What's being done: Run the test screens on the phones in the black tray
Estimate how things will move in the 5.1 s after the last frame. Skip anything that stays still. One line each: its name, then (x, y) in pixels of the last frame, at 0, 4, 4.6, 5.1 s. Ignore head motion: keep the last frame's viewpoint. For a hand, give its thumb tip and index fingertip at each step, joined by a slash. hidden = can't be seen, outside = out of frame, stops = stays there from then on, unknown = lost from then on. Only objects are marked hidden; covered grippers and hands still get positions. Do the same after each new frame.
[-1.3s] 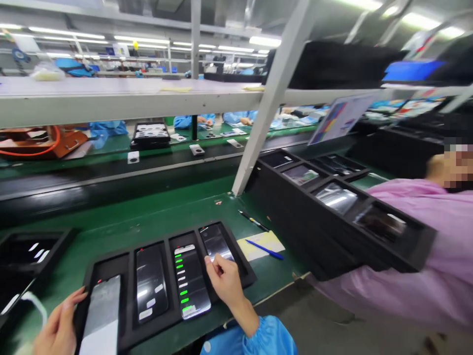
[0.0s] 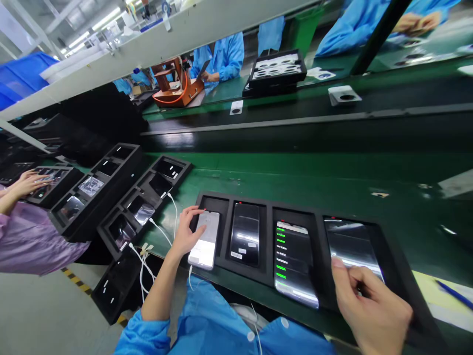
thin white phone cable: (190, 276) hidden hidden (199, 241)
left hand: (203, 224)/(203, 213) (193, 228)/(194, 221) (204, 233)/(209, 248) (203, 236)/(210, 248)

